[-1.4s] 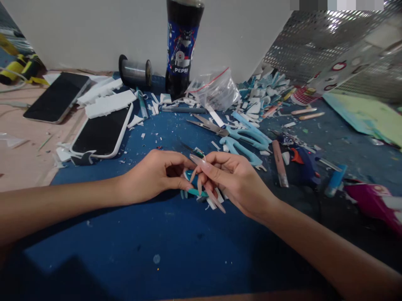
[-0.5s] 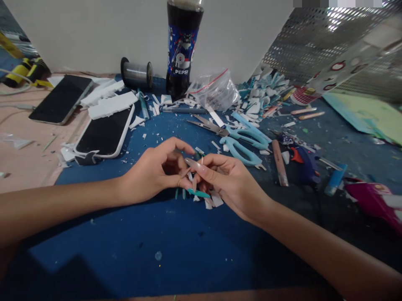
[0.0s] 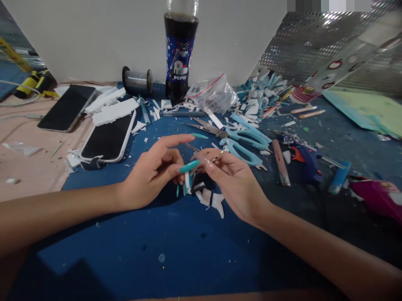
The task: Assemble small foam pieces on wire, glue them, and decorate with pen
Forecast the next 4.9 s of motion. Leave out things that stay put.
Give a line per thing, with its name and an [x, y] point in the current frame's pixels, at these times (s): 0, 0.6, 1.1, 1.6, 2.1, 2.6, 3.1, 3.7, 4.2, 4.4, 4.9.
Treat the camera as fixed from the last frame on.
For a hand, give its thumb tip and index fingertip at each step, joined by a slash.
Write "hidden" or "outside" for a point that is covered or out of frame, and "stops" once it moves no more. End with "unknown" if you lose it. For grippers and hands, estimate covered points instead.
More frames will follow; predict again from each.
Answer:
segmented foam shark on wire: [204, 191] [195, 193] [202, 201] [211, 201] [209, 199] [206, 195] [210, 196] [209, 182] [213, 201] stops
left hand: [184, 165]/[193, 138] [192, 175]/[202, 156] [186, 174]/[197, 159] [191, 185]/[200, 164] [190, 165]/[189, 171] [192, 169]/[189, 176] [191, 170]/[193, 178] [192, 164]/[189, 173] [191, 164]/[188, 173] [193, 164]/[188, 173] [191, 160]/[187, 171]
right hand: [204, 160]/[204, 165] [191, 197]/[207, 180] [192, 189]/[210, 177] [203, 172]/[215, 174] [205, 171]/[220, 173] [207, 174]/[226, 176] [196, 188]/[225, 178] [196, 184]/[220, 179] [197, 183]/[212, 158] [197, 182]/[209, 162] [198, 180]/[210, 167]

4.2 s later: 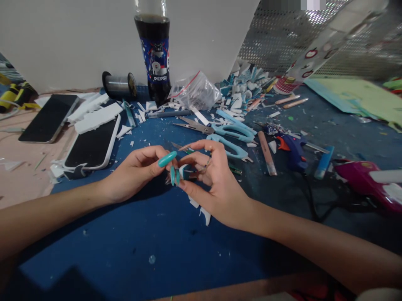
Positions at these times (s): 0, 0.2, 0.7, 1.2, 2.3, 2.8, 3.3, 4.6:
segmented foam shark on wire: [193, 196] [192, 195] [191, 193] [187, 196] [193, 194] [195, 207] [192, 207] [194, 217]
left hand: [169, 162]/[168, 171] [171, 162]/[169, 171] [168, 157]/[167, 169] [165, 154]/[166, 153] [169, 170]/[180, 152] [185, 176]/[194, 172] [181, 172]/[190, 178] [163, 200]/[177, 203]
right hand: [178, 180]/[190, 154] [178, 179]/[188, 158] [176, 177]/[188, 163] [173, 176]/[171, 170] [181, 160]/[174, 173] [171, 181]/[175, 201] [171, 180]/[162, 203] [173, 184]/[162, 200]

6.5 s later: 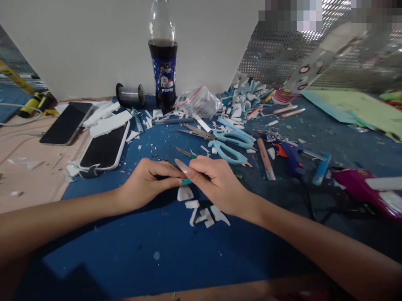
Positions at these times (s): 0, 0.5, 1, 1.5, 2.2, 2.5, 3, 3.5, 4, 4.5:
segmented foam shark on wire: [199, 211] [194, 204] [187, 201] [195, 192] [192, 199] [192, 202] [190, 203] [187, 195] [180, 188] [177, 186]
light blue scissors: [217, 140] [217, 140] [217, 140] [217, 140] [217, 140] [217, 140] [217, 140] [218, 139] [233, 139] [212, 149]
left hand: [184, 181]/[191, 180] [181, 167]/[183, 161] [180, 171]/[181, 175] [180, 169]/[182, 171] [189, 189]/[192, 191] [195, 193]/[191, 202] [193, 192]/[187, 200] [182, 166]/[184, 171] [174, 157]/[176, 164] [173, 161]/[176, 165]
right hand: [183, 166]/[207, 183] [190, 159]/[196, 171] [188, 162]/[204, 179] [189, 168]/[207, 180] [184, 169]/[203, 180] [182, 178]/[198, 190] [183, 172]/[196, 182] [226, 154]/[232, 141] [235, 145]/[233, 146] [204, 175]/[215, 152]

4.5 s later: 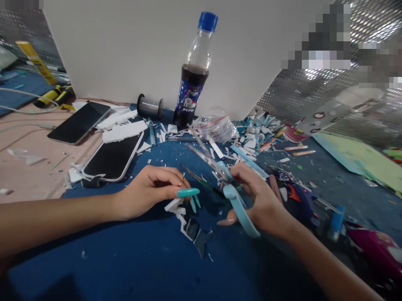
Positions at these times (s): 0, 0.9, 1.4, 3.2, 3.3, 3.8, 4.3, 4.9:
segmented foam shark on wire: [189, 226] [188, 222] [189, 224] [191, 225] [191, 226] [187, 231] [184, 236] [185, 240]
light blue scissors: [227, 182] [212, 197] [212, 197] [230, 173] [231, 171] [228, 176] stops
left hand: [187, 192]/[191, 199] [193, 207]/[188, 214] [190, 207]/[190, 213] [189, 202]/[194, 207] [190, 198]/[194, 203] [188, 190]/[190, 195] [187, 197]/[190, 202] [188, 203]/[190, 200]
right hand: [215, 210]/[229, 186] [221, 206]/[222, 199] [223, 206]/[222, 198] [225, 181]/[239, 186] [228, 178]/[241, 180] [239, 177]/[243, 188] [198, 208]/[210, 210] [190, 197]/[204, 214]

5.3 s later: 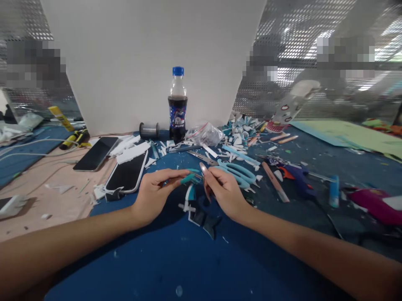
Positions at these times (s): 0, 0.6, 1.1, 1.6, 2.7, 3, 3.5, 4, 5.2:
segmented foam shark on wire: [197, 214] [199, 213] [200, 225] [198, 225] [200, 208] [199, 207] [195, 200] [198, 210] [198, 213]
left hand: [184, 179]/[189, 175] [194, 197]/[190, 200] [204, 212]/[198, 214] [202, 212]/[199, 217] [196, 209]/[198, 211] [197, 211]/[197, 212] [194, 205]/[195, 207] [199, 213]/[198, 214] [198, 208]/[197, 210]
right hand: [204, 169]/[210, 192] [204, 183]/[213, 204] [200, 188]/[209, 205] [203, 191]/[217, 209] [211, 189]/[225, 211] [207, 186]/[212, 212] [207, 187]/[207, 208] [209, 182]/[210, 202] [210, 184]/[223, 209]

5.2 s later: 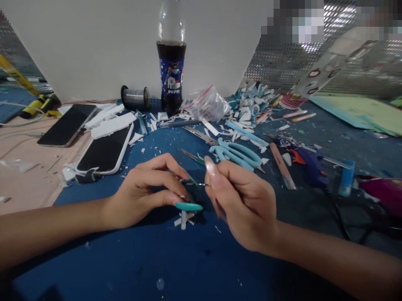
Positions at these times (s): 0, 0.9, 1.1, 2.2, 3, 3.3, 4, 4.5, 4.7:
segmented foam shark on wire: [187, 209] [193, 216] [198, 225] [182, 206] [187, 203] [188, 195] [188, 194] [181, 200] [181, 201]
dark blue hot glue gun: [308, 160] [308, 160] [308, 160] [308, 160] [308, 155] [308, 155] [285, 141] [261, 126] [254, 142]
left hand: [188, 201]/[187, 202] [193, 195]/[186, 204] [195, 201]/[189, 210] [189, 179]/[182, 188] [188, 179]/[186, 185] [188, 171]/[187, 175] [189, 171]/[186, 180] [185, 172]/[183, 182] [187, 175]/[185, 183]
right hand: [208, 171]/[222, 206] [196, 169]/[209, 194] [193, 171]/[207, 197] [194, 149]/[212, 173] [250, 134]/[266, 138] [290, 149]/[319, 164] unknown

